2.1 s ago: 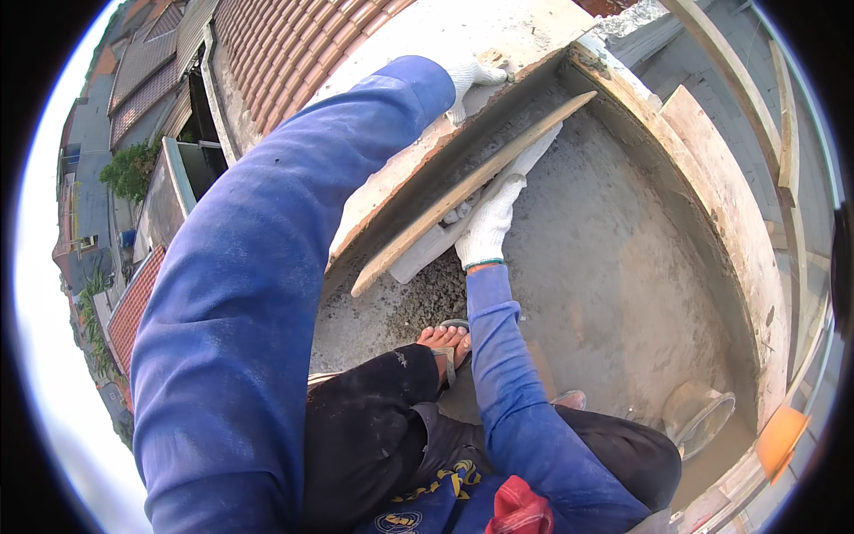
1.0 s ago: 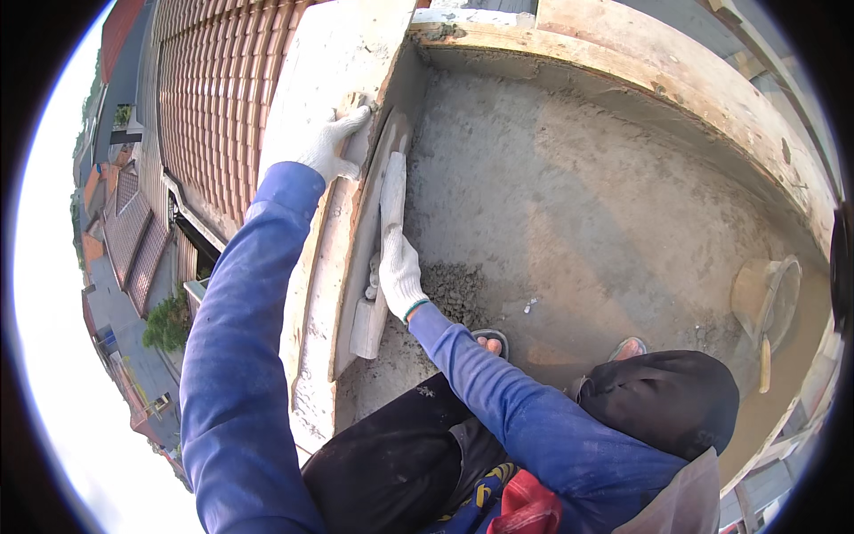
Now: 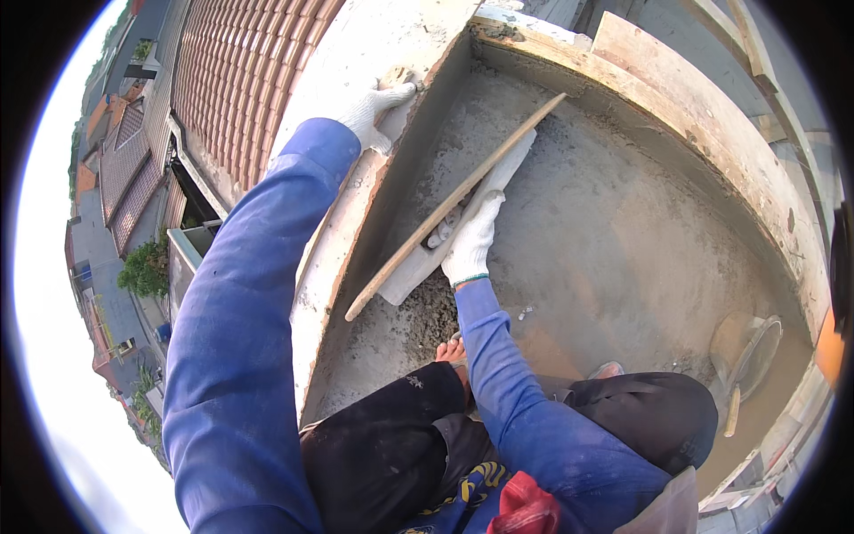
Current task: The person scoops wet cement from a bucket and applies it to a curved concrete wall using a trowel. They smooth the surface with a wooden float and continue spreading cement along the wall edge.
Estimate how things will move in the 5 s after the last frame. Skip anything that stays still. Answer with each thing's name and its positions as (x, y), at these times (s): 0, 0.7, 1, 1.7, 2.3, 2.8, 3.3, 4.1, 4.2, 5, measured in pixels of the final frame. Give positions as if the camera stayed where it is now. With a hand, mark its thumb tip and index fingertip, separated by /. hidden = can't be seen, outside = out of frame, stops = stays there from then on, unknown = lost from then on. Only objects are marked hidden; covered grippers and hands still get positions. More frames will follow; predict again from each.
wooden float: (456, 211) (385, 263) (429, 209) (560, 185) (649, 306) (651, 327) stops
steel trowel with wooden handle: (738, 383) (738, 383) (738, 383) (738, 383) (738, 383) (743, 390) (764, 428) (536, 118) (534, 114) (544, 100)
left hand: (384, 138)/(416, 88) (414, 139)/(425, 84) (398, 140)/(429, 82) (421, 115)/(415, 76) (390, 132)/(414, 77) (348, 129)/(377, 71) (374, 140)/(415, 83) (427, 77)/(409, 102) stops
right hand: (504, 190)/(465, 192) (416, 238)/(399, 236) (471, 181)/(433, 197) (577, 191)/(561, 191) (653, 322)/(668, 307) (765, 363)/(771, 366) (756, 441)/(758, 451) (549, 146)/(567, 135) (550, 142)/(568, 132) (560, 130)/(569, 128)

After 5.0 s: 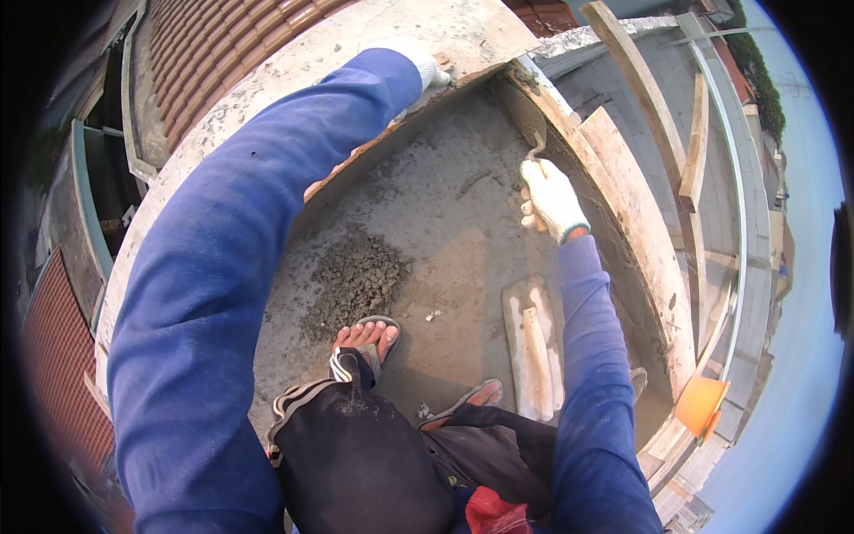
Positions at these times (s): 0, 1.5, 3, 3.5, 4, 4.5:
steel trowel with wooden handle: (536, 144) (492, 303) (631, 433) (626, 358) (495, 288) (371, 266)
left hand: (450, 76)/(415, 82) (391, 110)/(459, 80) (337, 87)/(387, 50) (366, 98)/(426, 70) (374, 101)/(435, 75) (373, 100)/(436, 73)
right hand: (525, 170)/(526, 171) (507, 325)/(515, 321) (611, 438)/(602, 445) (599, 367)/(587, 364) (432, 291)/(434, 285) (364, 279)/(347, 285)

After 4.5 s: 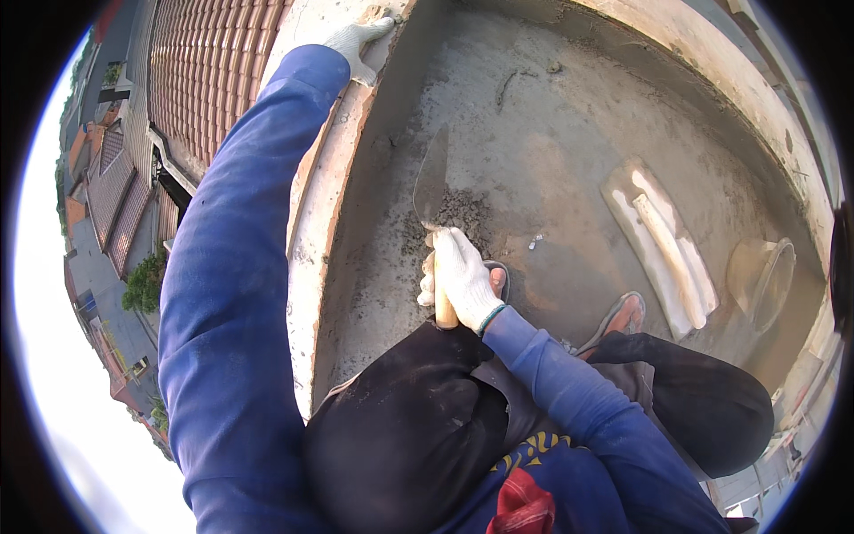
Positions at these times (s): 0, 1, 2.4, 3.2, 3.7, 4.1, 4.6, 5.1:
wooden float: (662, 250) (662, 250) (662, 250) (662, 250) (662, 250) (665, 243) (610, 84) (372, 146)
steel trowel with wooden handle: (434, 220) (377, 202) (435, 109) (796, 231) (775, 291) (763, 321) stops
left hand: (363, 78)/(396, 21) (364, 78)/(397, 22) (362, 83)/(393, 29) (380, 86)/(396, 29) (361, 81)/(373, 12) (359, 96)/(352, 43) (321, 196)/(323, 123) (313, 195)/(320, 124)
right hand: (443, 234)/(432, 247) (397, 203)/(380, 227) (454, 112)/(436, 128) (791, 267)/(796, 262) (759, 301)/(776, 294) (678, 285)/(688, 271) (634, 93)/(621, 91) (397, 123)/(376, 145)

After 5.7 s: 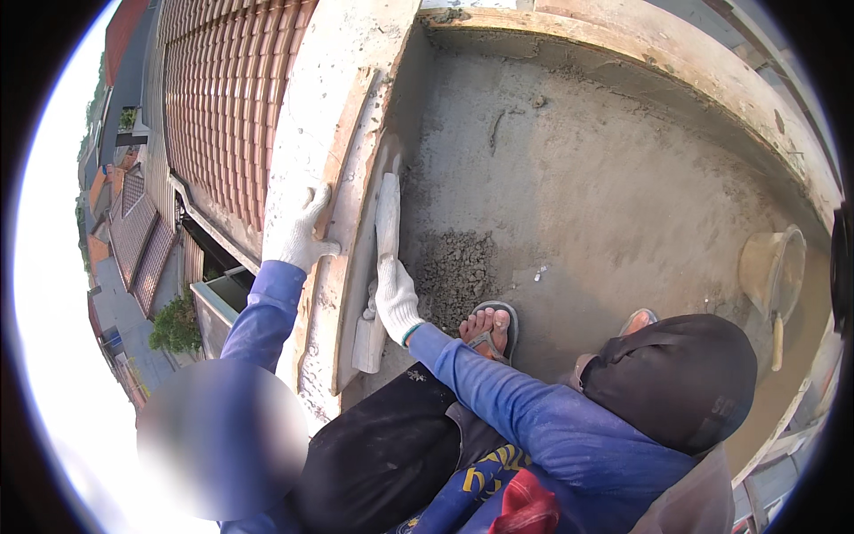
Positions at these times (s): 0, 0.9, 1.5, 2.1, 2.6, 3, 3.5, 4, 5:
wooden float: (380, 260) (369, 247) (378, 296) (474, 120) (525, 155) (537, 143) (496, 169) (511, 159) (554, 124)
left hand: (328, 252)/(322, 185) (327, 251)/(319, 190) (332, 256)/(327, 186) (345, 242)/(341, 176) (342, 241)/(328, 178) (406, 303)/(378, 281) (466, 443)/(458, 423) (468, 426)/(458, 412) (456, 408)/(444, 400)
right hand: (386, 246)/(373, 263) (380, 233)/(368, 250) (383, 283)/(366, 303) (531, 105)/(477, 129) (575, 190)/(564, 149) (563, 168)/(563, 150) (525, 192)/(516, 168) (547, 184)/(532, 157) (587, 133)/(574, 106)

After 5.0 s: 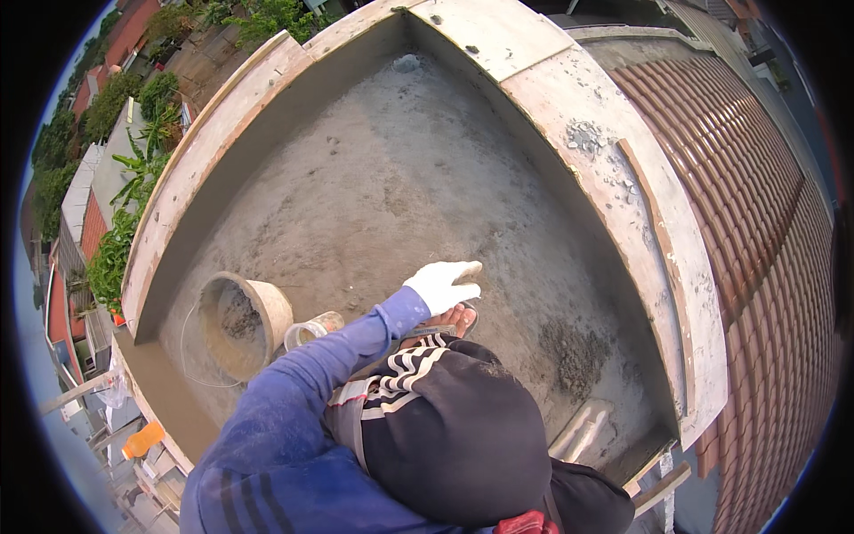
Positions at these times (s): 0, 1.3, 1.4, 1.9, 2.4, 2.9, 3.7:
left hand: (474, 291)/(474, 264) (524, 130)/(549, 115) (515, 121)/(543, 105) (512, 114)/(530, 102) (515, 115)/(533, 103) (521, 128)/(533, 104) (542, 166)/(513, 144)

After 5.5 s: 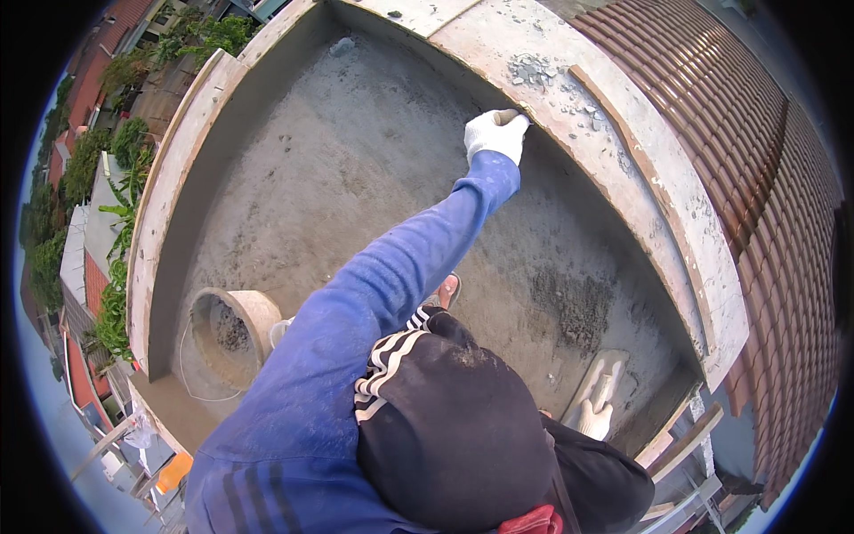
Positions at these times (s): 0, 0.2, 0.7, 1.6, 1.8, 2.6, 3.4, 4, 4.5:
left hand: (524, 120)/(518, 118) (457, 83)/(451, 80) (454, 65)/(448, 64) (433, 49)/(428, 45) (432, 49)/(426, 45) (415, 34)/(408, 32) (396, 26)/(388, 24) (388, 31)/(384, 22) (372, 35)/(371, 22)

